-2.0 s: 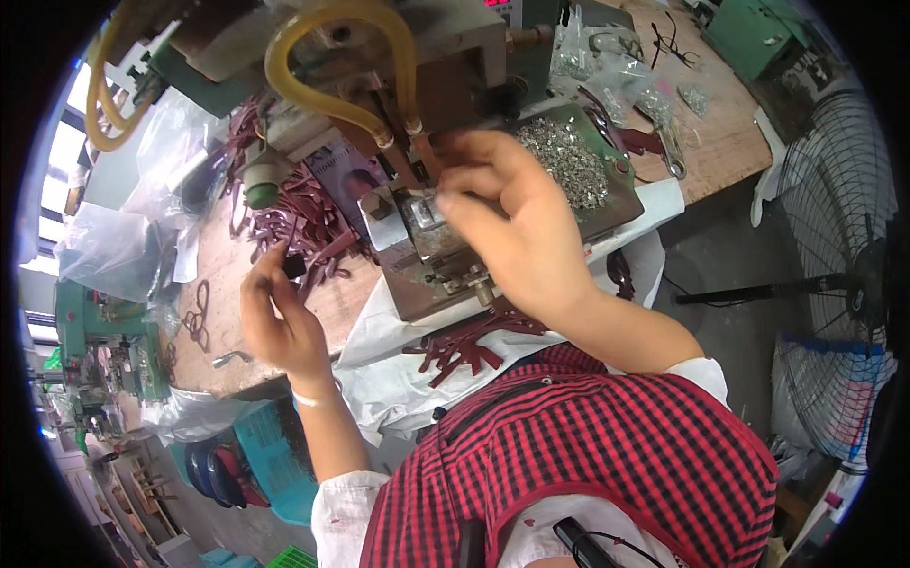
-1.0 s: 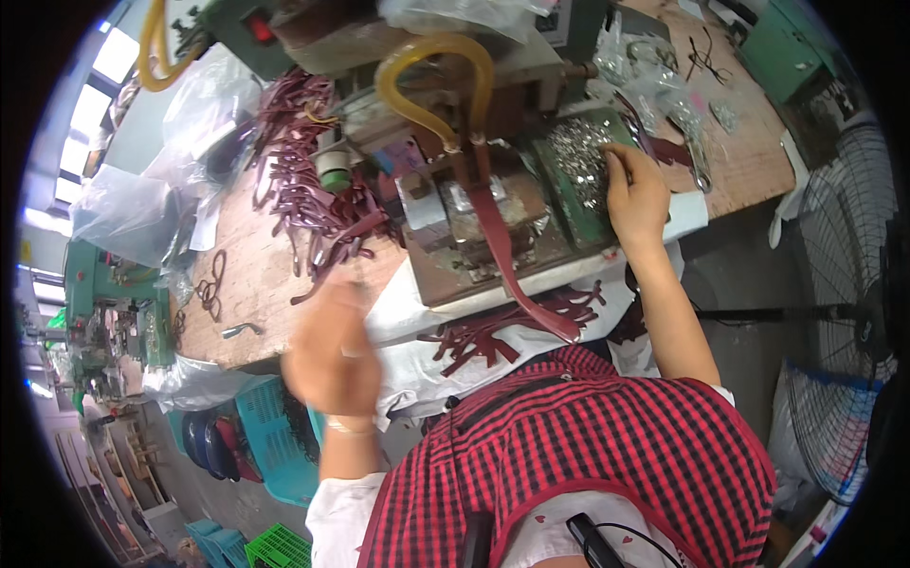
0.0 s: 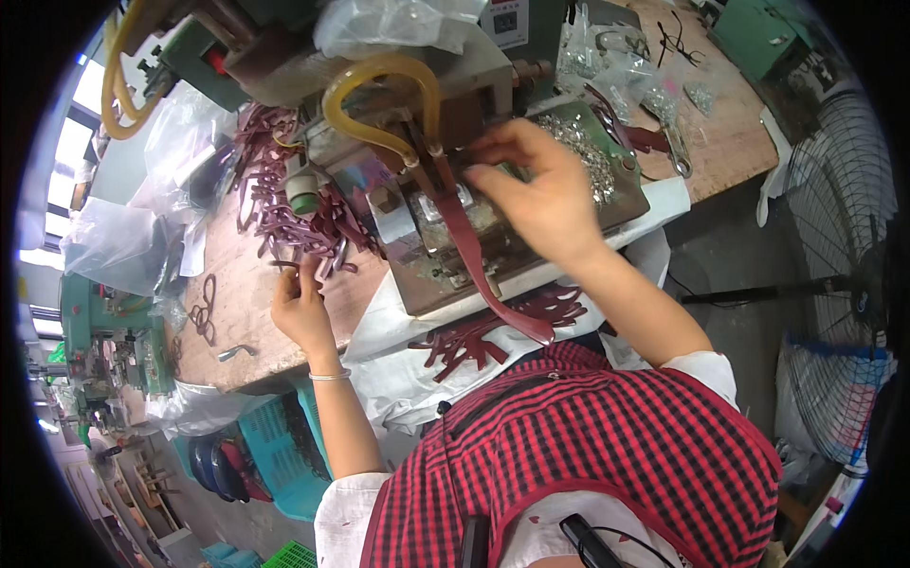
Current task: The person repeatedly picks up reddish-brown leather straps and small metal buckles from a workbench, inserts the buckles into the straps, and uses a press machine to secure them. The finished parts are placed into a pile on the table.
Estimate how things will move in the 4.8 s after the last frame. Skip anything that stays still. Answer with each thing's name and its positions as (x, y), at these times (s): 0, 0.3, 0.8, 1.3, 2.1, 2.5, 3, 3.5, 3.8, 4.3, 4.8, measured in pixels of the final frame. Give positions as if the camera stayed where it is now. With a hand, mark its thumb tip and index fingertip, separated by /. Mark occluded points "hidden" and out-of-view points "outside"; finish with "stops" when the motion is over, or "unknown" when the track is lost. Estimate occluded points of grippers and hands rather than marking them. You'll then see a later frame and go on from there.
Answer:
reddish-brown strap: (296, 266) (274, 305) (481, 277) (482, 275) (482, 275) (482, 275) hidden hidden hidden hidden hidden
reddish-brown strap: hidden hidden hidden hidden (306, 282) (316, 267) (294, 300) (481, 269) stops
left hand: (308, 264)/(308, 267) (287, 286)/(290, 270) (489, 265)/(489, 265) (331, 343)/(327, 336) (304, 294)/(307, 276) (318, 272)/(311, 263) (322, 275)/(322, 269) (490, 265)/(490, 265) (473, 302)/(475, 292) (275, 256)/(259, 252) (307, 282)/(302, 274)
right hand: (479, 176)/(479, 153) (447, 183)/(454, 140) (569, 172)/(572, 157) (579, 159)/(574, 150) (562, 185)/(557, 169) (464, 177)/(472, 138) (504, 182)/(510, 142) (562, 167)/(568, 157) (560, 150)/(566, 142) (558, 132)/(553, 124) (561, 188)/(553, 178)

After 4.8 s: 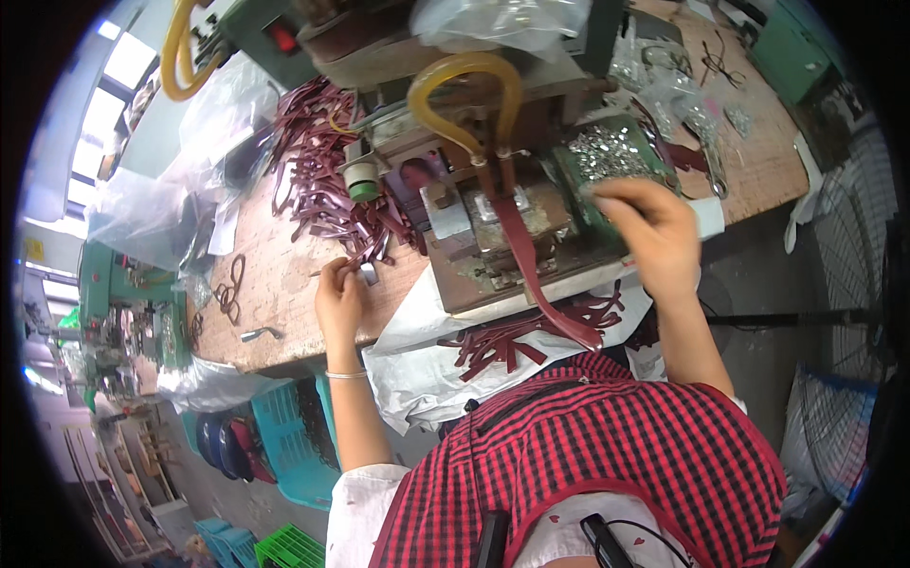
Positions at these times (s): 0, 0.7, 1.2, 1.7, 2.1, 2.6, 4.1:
reddish-brown strap: (346, 267) (453, 294) (243, 181) (512, 275) (545, 271) (537, 267) hidden
left hand: (342, 269)/(337, 261) (482, 299)/(464, 283) (273, 173)/(300, 164) (537, 276)/(537, 270) (545, 292)/(539, 276) (355, 254)/(360, 238) (483, 279)/(482, 272)
right hand: (609, 199)/(602, 188) (503, 207)/(516, 141) (506, 189)/(513, 132) (619, 171)/(626, 160) (596, 168)/(595, 159) (600, 162)/(598, 151) (605, 187)/(608, 161)

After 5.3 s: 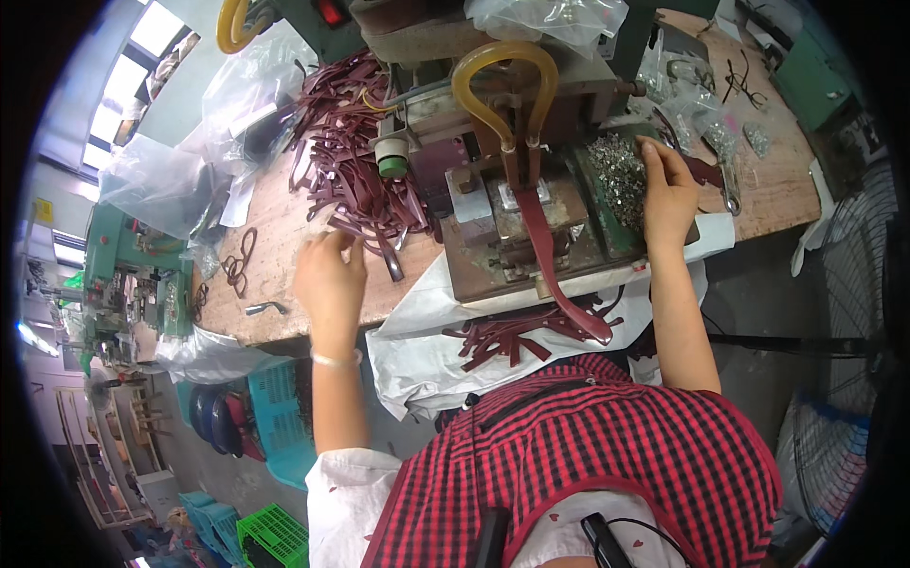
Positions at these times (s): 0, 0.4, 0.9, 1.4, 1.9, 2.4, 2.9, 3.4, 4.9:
reddish-brown strap: hidden (362, 258) (361, 237) (320, 165) (549, 262) (553, 267) (552, 263) (552, 263) hidden
large pile of reddish-brown straps: (348, 159) (348, 159) (348, 159) (348, 159) (348, 159) (348, 159) (375, 162) (328, 187) (340, 188)
left hand: (361, 238)/(347, 246) (369, 275)/(358, 282) (361, 234)/(370, 234) (349, 164)/(353, 157) (549, 267)/(547, 261) (558, 278)/(546, 269) (412, 141)/(408, 124) (377, 254)/(397, 234) (557, 227)/(585, 249)
right hand: (645, 148)/(639, 141) (669, 206)/(667, 190) (540, 178)/(544, 143) (524, 179)/(530, 130) (614, 185)/(618, 155) (624, 166)/(622, 152) (633, 169)/(633, 161) (648, 200)/(645, 185) (644, 172)/(648, 165)

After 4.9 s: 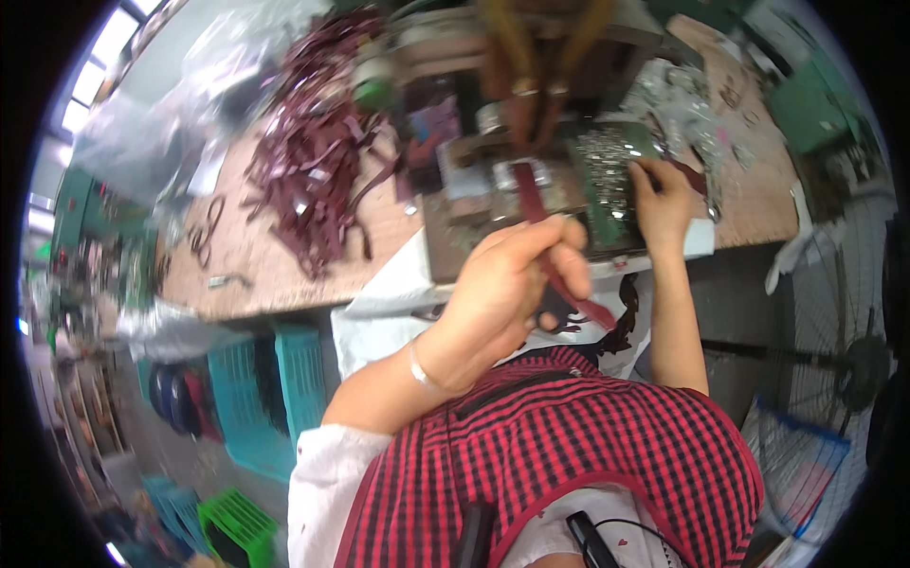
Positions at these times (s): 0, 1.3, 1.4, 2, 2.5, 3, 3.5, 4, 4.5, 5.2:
reddish-brown strap: hidden hidden hidden (339, 112) (531, 251) (536, 256) (536, 256) (536, 256) (536, 256) hidden
reddish-brown strap: hidden hidden hidden hidden hidden hidden hidden (346, 205) (311, 210) (545, 249)
left hand: (553, 212)/(579, 237) (294, 224)/(286, 223) (300, 214)/(293, 215) (337, 108)/(355, 105) (551, 262)/(548, 249) (459, 315)/(461, 299) (343, 197)/(324, 195) (353, 211)/(347, 217) (297, 203)/(311, 194) (562, 261)/(557, 252)
right hand: (634, 170)/(638, 164) (641, 201)/(639, 189) (628, 193)/(627, 177) (530, 164)/(540, 126) (614, 181)/(620, 171) (620, 165)/(621, 154) (613, 159)/(613, 146) (590, 181)/(593, 153) (524, 160)/(533, 117) (622, 176)/(628, 170)

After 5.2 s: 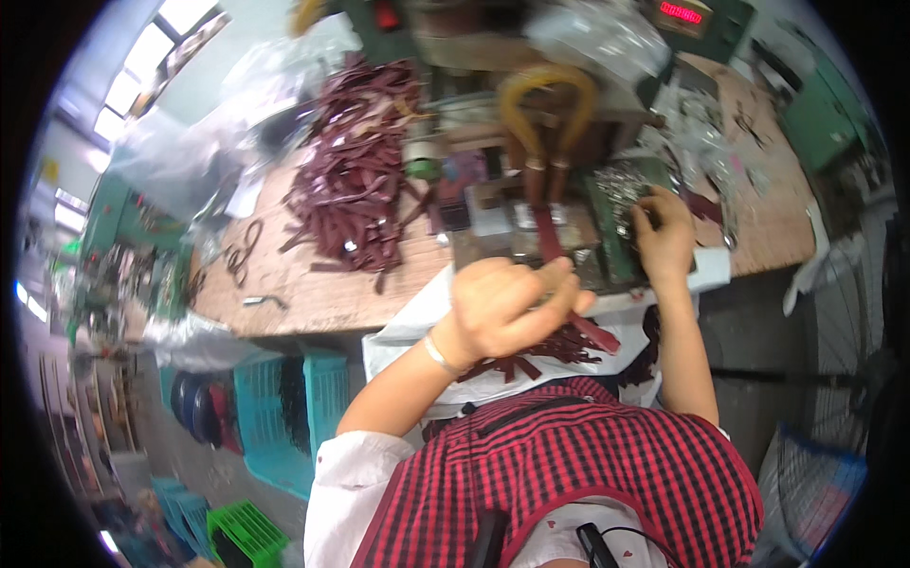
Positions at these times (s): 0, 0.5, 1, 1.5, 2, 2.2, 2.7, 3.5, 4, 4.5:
reddish-brown strap: hidden hidden hidden (361, 214) (538, 281) (560, 281) (559, 284) (559, 284) (559, 284) hidden
reddish-brown strap: hidden hidden hidden hidden hidden hidden hidden (298, 206) (350, 225) (558, 289)
left hand: (576, 291)/(570, 284) (442, 195)/(389, 137) (352, 209)/(341, 215) (355, 212)/(367, 214) (533, 269)/(525, 262) (565, 284)/(564, 276) (516, 313)/(512, 298) (315, 211)/(309, 214) (351, 231)/(355, 232) (555, 307)/(552, 291)
right hand: (638, 208)/(643, 202) (635, 198)/(633, 186) (645, 213)/(646, 204) (557, 201)/(568, 176) (588, 227)/(588, 179) (631, 216)/(641, 198) (650, 209)/(655, 203) (680, 251)/(684, 240) (554, 206)/(561, 176) (569, 219)/(574, 167)

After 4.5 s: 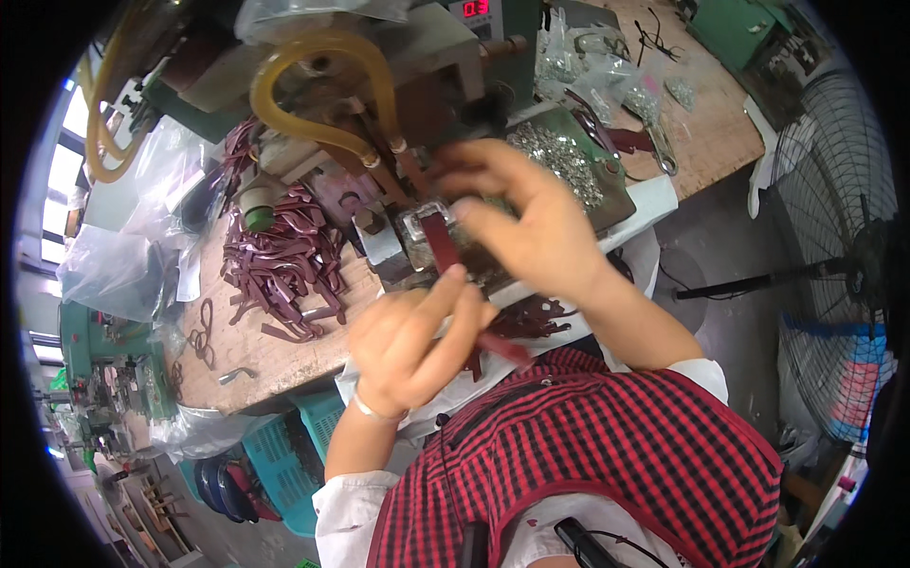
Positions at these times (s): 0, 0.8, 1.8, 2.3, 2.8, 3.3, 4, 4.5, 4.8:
reddish-brown strap: hidden hidden hidden hidden (287, 322) (423, 324) (462, 286) stops
left hand: (477, 307)/(463, 295) (342, 347)/(341, 333) (310, 319)/(305, 313) (307, 328)/(305, 322) (297, 312)/(294, 304) (459, 325)/(436, 291) (475, 292)/(480, 279) (269, 325)/(269, 315) (292, 271)/(299, 257)
right hand: (466, 210)/(457, 155) (599, 156)/(587, 151) (473, 190)/(470, 165) (433, 208)/(433, 158) (598, 220)/(605, 195) (550, 175)/(554, 168) (500, 149)/(505, 142) (570, 142)/(568, 136) (566, 160)/(563, 150)

